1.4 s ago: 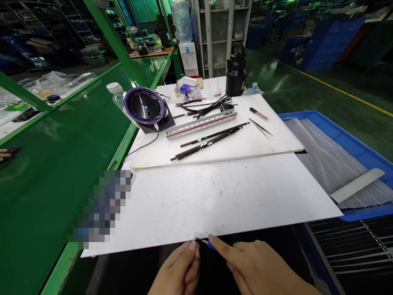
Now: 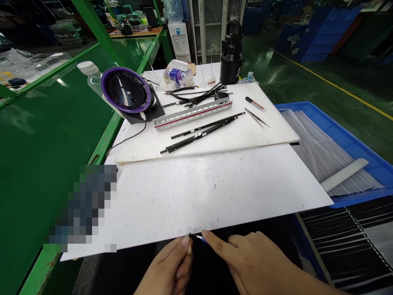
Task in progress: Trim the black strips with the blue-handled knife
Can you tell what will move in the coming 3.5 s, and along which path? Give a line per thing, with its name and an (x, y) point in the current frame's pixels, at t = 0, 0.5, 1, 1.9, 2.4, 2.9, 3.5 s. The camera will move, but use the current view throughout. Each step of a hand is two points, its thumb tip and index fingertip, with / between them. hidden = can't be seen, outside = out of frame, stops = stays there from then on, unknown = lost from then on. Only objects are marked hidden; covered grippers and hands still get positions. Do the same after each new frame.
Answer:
black plastic strip: (190, 238) (190, 237) (189, 237) (185, 238) (184, 238) (185, 238) (174, 255)
left hand: (193, 236)/(188, 262) (192, 233)/(188, 262) (189, 236)/(187, 263) (189, 235)/(184, 263) (183, 237)/(183, 260) (182, 237)/(181, 261) (174, 263)/(192, 241)

